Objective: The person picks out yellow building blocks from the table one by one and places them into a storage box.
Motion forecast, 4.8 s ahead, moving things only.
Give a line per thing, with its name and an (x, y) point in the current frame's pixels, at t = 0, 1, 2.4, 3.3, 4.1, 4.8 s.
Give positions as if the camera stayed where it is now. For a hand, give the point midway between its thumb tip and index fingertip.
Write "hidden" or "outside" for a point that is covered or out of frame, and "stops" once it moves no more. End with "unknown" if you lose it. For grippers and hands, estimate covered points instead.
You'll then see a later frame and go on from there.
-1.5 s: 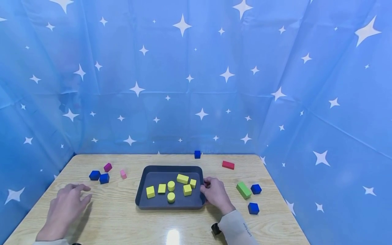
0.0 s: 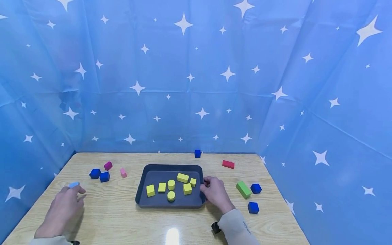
small yellow block: hidden (84, 194) (112, 178) (134, 169) (152, 166) hidden
left hand: (86, 199) (92, 195) (121, 180) (143, 172) (160, 168) (165, 171)

